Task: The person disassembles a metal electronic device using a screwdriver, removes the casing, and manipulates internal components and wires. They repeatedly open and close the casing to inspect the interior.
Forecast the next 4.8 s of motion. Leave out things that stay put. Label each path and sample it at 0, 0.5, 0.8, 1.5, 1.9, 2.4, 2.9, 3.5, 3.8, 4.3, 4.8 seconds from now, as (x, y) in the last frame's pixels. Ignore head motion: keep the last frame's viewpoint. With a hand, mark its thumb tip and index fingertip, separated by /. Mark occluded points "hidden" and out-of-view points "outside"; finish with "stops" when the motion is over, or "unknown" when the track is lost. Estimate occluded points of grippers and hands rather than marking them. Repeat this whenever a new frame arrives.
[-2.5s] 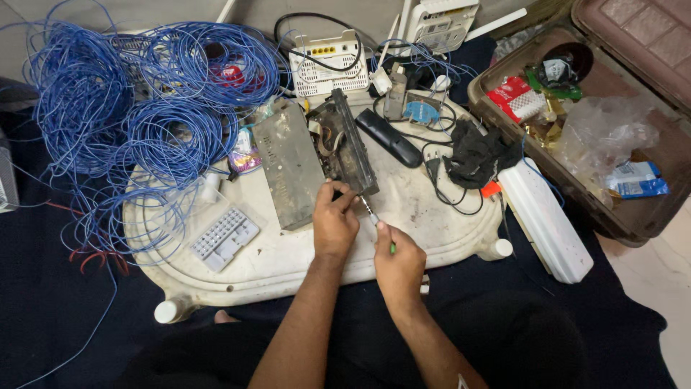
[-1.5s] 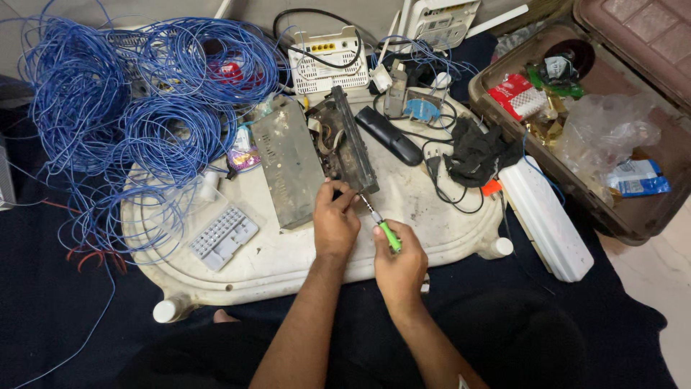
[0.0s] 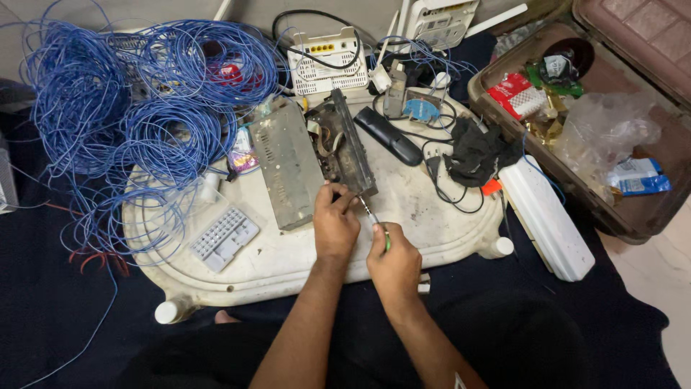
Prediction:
green-handled screwdriver: (379, 227) (379, 224) (374, 226) (372, 227) (373, 225) (372, 229) (371, 226) (392, 246) (409, 237) (397, 203) (407, 246)
grey metal electronic device with black front panel: (309, 158) (310, 158) (309, 158) (306, 160) (307, 160) (308, 161) (307, 161) (327, 172) (325, 170) (330, 173) (353, 184)
left hand: (352, 201)/(354, 194) (352, 201)/(354, 194) (350, 202)/(356, 194) (350, 206)/(354, 196) (351, 203)/(354, 198) (350, 206)/(354, 197) (350, 209)/(355, 199) (365, 222)/(372, 215) (315, 212)/(310, 197) (324, 220)/(280, 204) (313, 218)/(284, 192)
right hand: (377, 227)/(380, 227) (374, 227)/(385, 221) (379, 224)/(372, 231) (379, 219)/(368, 236) (366, 224)/(371, 228) (380, 217)/(366, 229) (376, 219)/(366, 236) (393, 231)/(380, 247) (407, 227)/(409, 236) (383, 200)/(386, 213) (384, 235)/(395, 248)

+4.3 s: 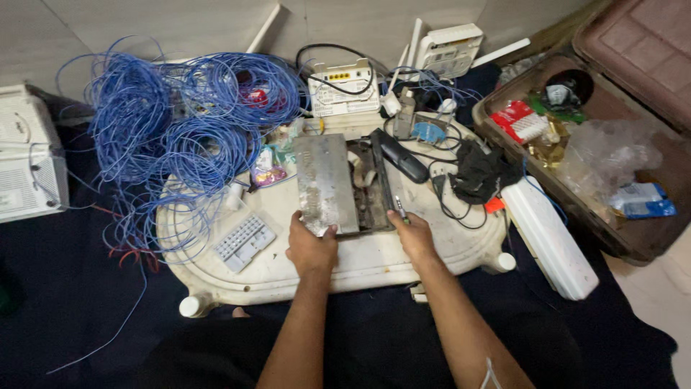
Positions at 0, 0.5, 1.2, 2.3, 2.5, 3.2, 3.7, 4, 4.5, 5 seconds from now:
green-handled screwdriver: (404, 215) (412, 255) (418, 226) (407, 219) (411, 219) (423, 228) (434, 213) (411, 209) (397, 206) (384, 201)
grey metal electronic device with black front panel: (342, 185) (362, 195) (348, 196) (346, 187) (347, 188) (354, 195) (361, 165) (348, 164) (340, 163) (341, 163)
left hand: (335, 228)/(296, 212) (326, 226)/(300, 201) (290, 242)/(286, 225) (379, 217)/(377, 211) (387, 215)/(386, 208) (370, 251)/(373, 227) (359, 238)/(352, 199) (383, 222)/(361, 185) (358, 211)/(342, 179) (345, 207)/(338, 185)
right hand: (391, 212)/(394, 225) (391, 244)/(401, 257) (405, 227)/(402, 230) (389, 220)/(386, 211) (395, 215)/(396, 206) (426, 205)/(420, 205) (425, 198)/(424, 191) (391, 204)/(390, 198) (373, 206)/(373, 200) (362, 198)/(362, 193)

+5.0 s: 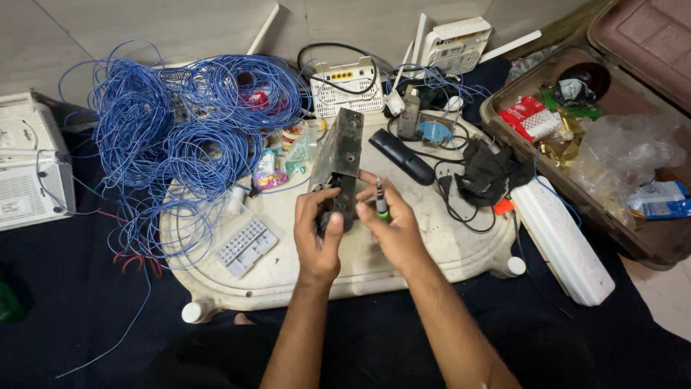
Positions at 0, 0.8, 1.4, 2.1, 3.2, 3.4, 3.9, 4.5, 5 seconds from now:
green-handled screwdriver: (382, 207) (404, 176) (418, 177) (418, 214) (371, 227) (378, 222) (383, 210) (387, 214) (387, 214)
grey metal electronic device with black front panel: (339, 170) (349, 186) (377, 187) (379, 185) (372, 184) stops
left hand: (340, 215)/(335, 192) (328, 207)/(344, 211) (343, 226)/(357, 213) (333, 214)/(355, 209) (331, 216)/(350, 214) (334, 217)/(350, 212) (356, 233)/(354, 215) (364, 242)/(341, 217) (359, 243)/(343, 218)
right hand: (359, 205)/(360, 200) (390, 162)/(397, 140) (409, 162)/(411, 157) (397, 197)/(402, 192) (350, 232)/(349, 217) (353, 231)/(352, 219) (359, 219)/(357, 211) stops

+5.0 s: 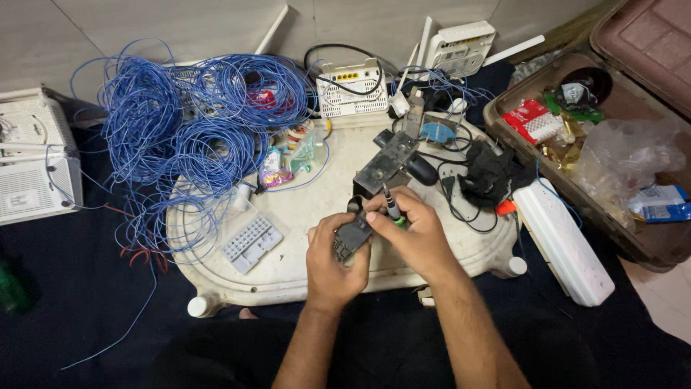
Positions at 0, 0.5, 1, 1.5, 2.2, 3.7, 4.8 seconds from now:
green-handled screwdriver: (395, 213) (395, 213) (386, 221) (386, 218) (384, 215) (408, 211) (404, 187)
right hand: (370, 217)/(370, 209) (370, 217)/(369, 208) (362, 229)/(363, 215) (365, 228)/(366, 214) (363, 225)/(365, 212) (405, 187)/(384, 173) (383, 194)/(388, 180)

